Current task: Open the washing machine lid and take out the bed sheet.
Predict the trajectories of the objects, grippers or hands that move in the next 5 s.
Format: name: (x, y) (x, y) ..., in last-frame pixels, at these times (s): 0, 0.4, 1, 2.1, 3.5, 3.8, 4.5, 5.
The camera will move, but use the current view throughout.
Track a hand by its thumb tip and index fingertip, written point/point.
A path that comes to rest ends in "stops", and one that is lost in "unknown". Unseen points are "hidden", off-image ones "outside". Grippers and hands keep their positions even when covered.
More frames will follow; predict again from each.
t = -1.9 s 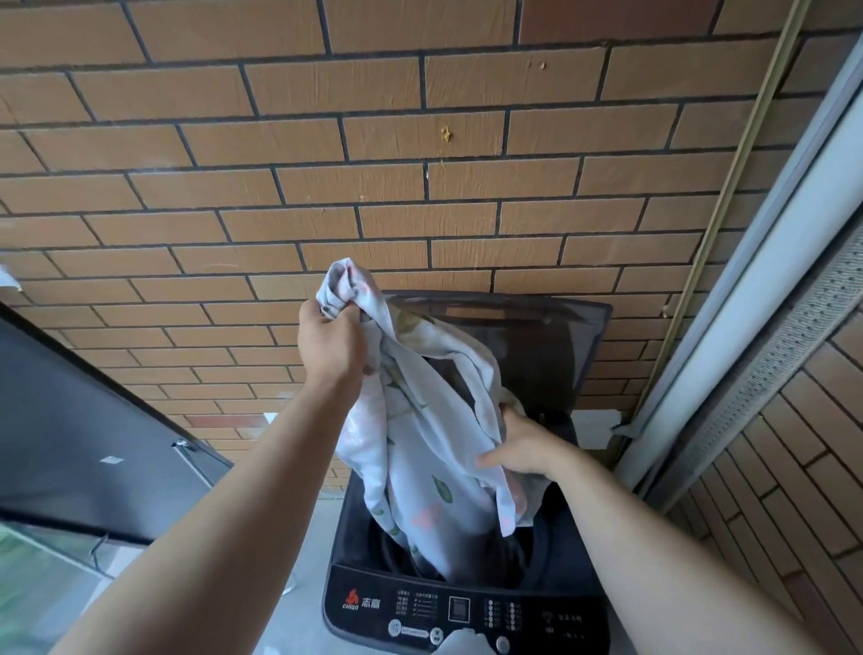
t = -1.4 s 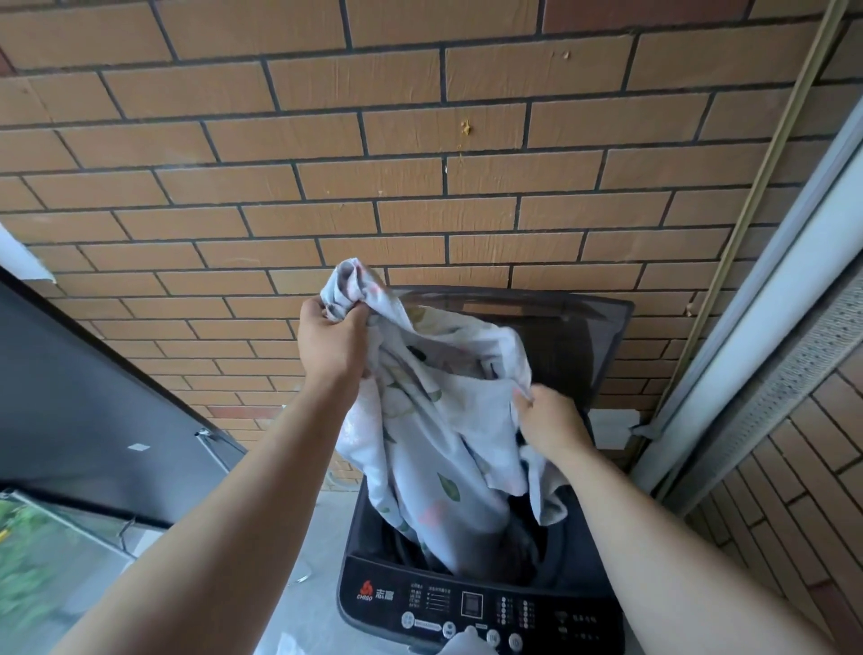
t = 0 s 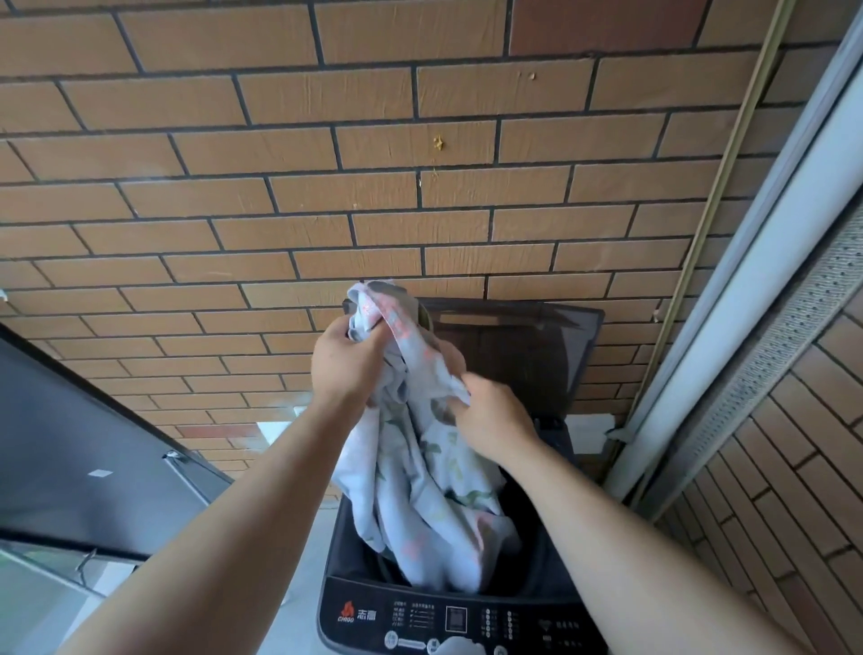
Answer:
floral bed sheet: (415, 452) (429, 419) (424, 434) (436, 288) (399, 384) (370, 414) (377, 375) (392, 358)
left hand: (389, 318)/(380, 340) (395, 306)/(385, 328) (374, 288)/(394, 287) (464, 372)/(461, 334) (409, 346)/(414, 330) (312, 281)/(360, 284) (357, 278)/(364, 271) (270, 268)/(277, 219)
right hand: (448, 396)/(457, 404) (458, 264)/(455, 279) (443, 309)/(426, 312) (410, 117)/(397, 107) (390, 286)/(397, 259) (395, 360)/(374, 282) (403, 275)/(409, 250) (443, 230)/(447, 209)

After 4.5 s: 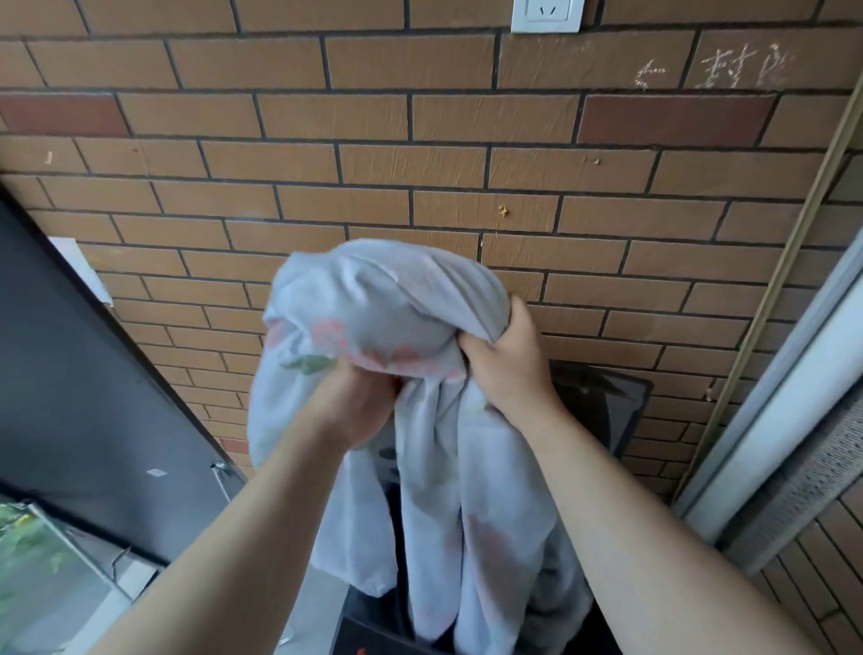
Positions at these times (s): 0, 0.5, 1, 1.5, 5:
floral bed sheet: (431, 419) (448, 405) (461, 437) (394, 450) hidden
left hand: (427, 329)/(430, 322) (359, 314)/(364, 271) (456, 380)/(468, 342) (341, 263)/(377, 266) unknown
right hand: (465, 330)/(474, 308) (507, 295)/(513, 278) (478, 290)/(468, 261) (408, 512)/(386, 393) unknown

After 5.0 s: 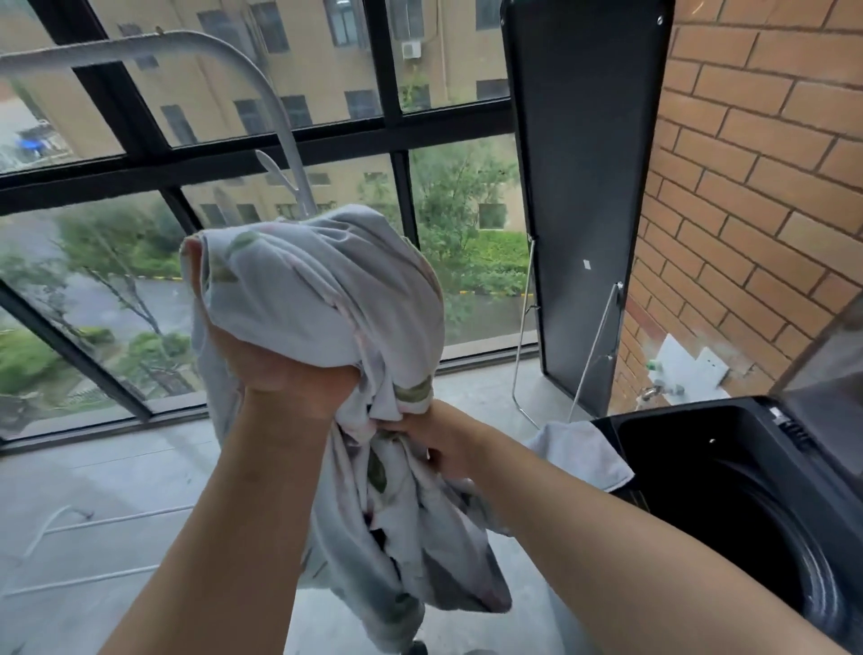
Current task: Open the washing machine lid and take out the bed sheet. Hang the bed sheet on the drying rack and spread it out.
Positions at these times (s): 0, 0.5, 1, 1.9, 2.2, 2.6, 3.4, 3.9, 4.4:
floral bed sheet: (364, 398) (296, 390) (385, 370) (584, 370) (650, 406) (691, 429) (648, 443) (602, 443) (492, 401)
dark folding washing machine lid: (833, 385) (833, 385) (833, 385) (833, 385) (833, 385) outside outside outside outside
right hand: (361, 421)/(361, 427) (305, 408)/(298, 413) (454, 370)/(474, 356) (825, 384)/outside outside outside (718, 551)/(709, 550) (639, 510)/(623, 403) (509, 306)/(520, 286)

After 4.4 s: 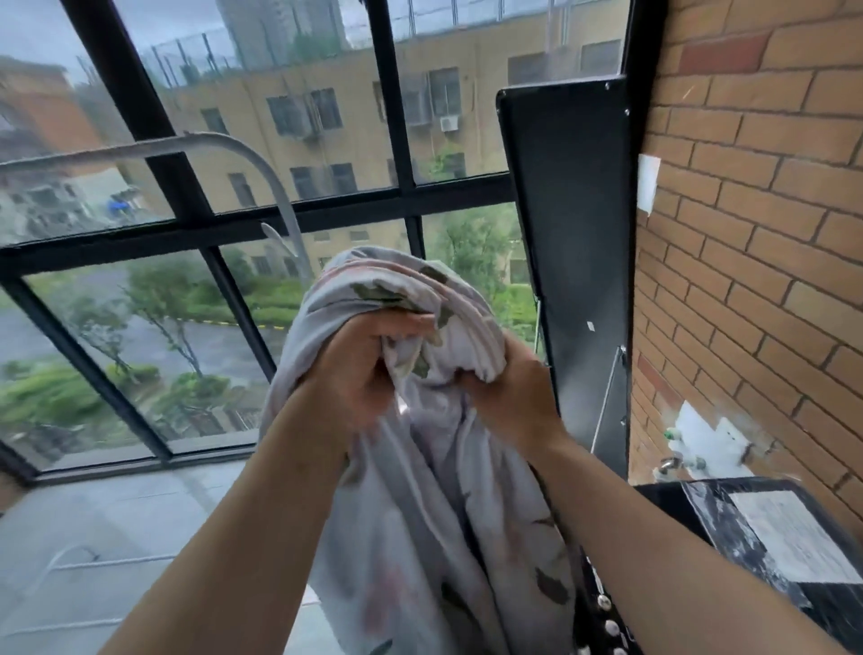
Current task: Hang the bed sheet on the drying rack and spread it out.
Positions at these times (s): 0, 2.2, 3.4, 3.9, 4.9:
floral bed sheet: (431, 466) (261, 256) (141, 232) (173, 296) (192, 310)
left hand: (441, 329)/(452, 312) (226, 211)/(217, 189) outside (85, 217)/(35, 218) (127, 231)/(62, 232)
right hand: (462, 371)/(473, 352) (333, 82)/(317, 73) (107, 115)/(75, 50) (120, 203)/(120, 198) (170, 239)/(151, 212)

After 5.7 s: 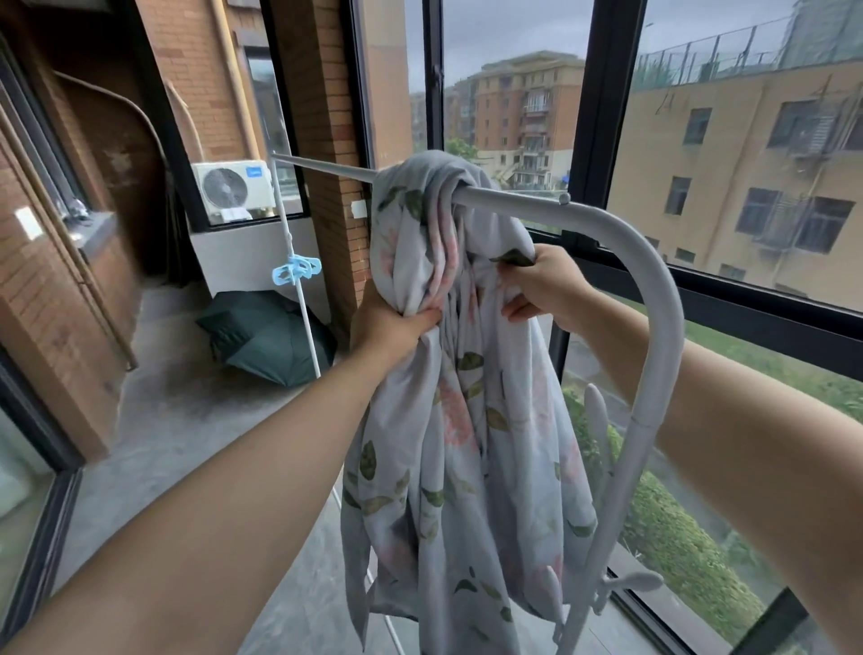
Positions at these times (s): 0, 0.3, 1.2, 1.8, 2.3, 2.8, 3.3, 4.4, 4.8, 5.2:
floral bed sheet: (458, 398) (446, 391) (400, 360) (394, 341) (389, 318) (372, 303) (360, 297) (350, 304) (361, 305) (361, 297)
left hand: (441, 307)/(397, 282) (441, 268)/(376, 223) (377, 204)/(383, 208) (370, 179)/(390, 205) (356, 140)/(370, 160) (347, 127)/(363, 147) (339, 146)/(341, 161) (374, 165)/(366, 197) (368, 153)/(383, 142) (398, 194)/(401, 201)
right hand: (503, 272)/(500, 274) (530, 236)/(516, 236) (417, 165)/(421, 188) (417, 147)/(434, 203) (462, 163)/(443, 194) (470, 156)/(492, 178) (453, 141)/(477, 182) (451, 159)/(446, 187) (452, 159)/(452, 190) (465, 159)/(477, 190)

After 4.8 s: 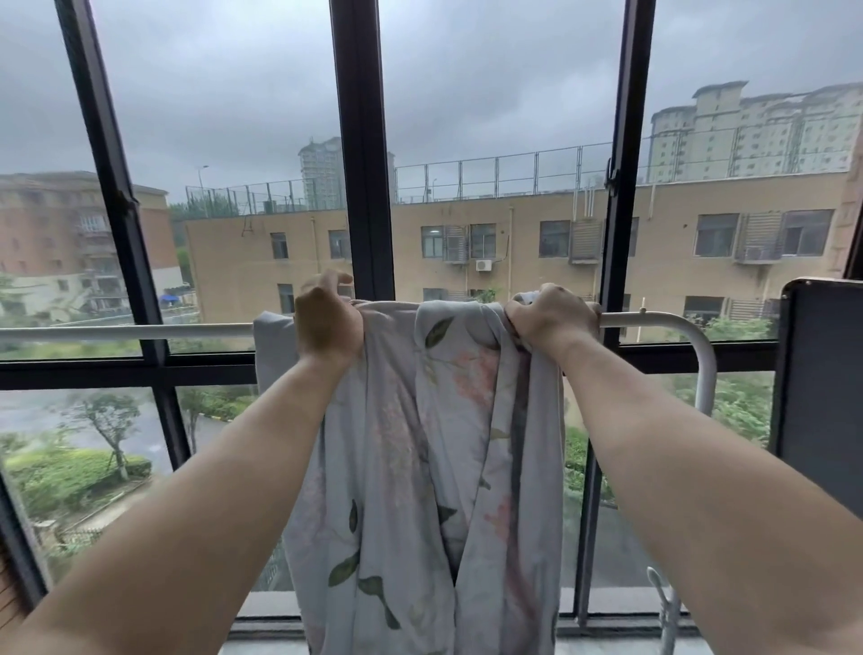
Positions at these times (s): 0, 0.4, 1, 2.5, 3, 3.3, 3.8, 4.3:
floral bed sheet: (425, 475) (438, 463) (456, 457) (402, 481) (372, 475) (374, 473) (390, 475) (401, 483)
left hand: (337, 302)/(352, 288) (522, 333)/(509, 340) (470, 288)/(482, 301) (267, 309)/(266, 319) (229, 273)/(237, 277) (221, 267)/(225, 268) (205, 279)/(200, 271) (267, 277)/(273, 265)
right hand: (515, 298)/(527, 321) (524, 297)/(530, 318) (536, 298)/(535, 305) (419, 288)/(412, 275) (371, 288)/(391, 306) (431, 296)/(440, 311) (529, 298)/(536, 318) (560, 302)/(559, 310)

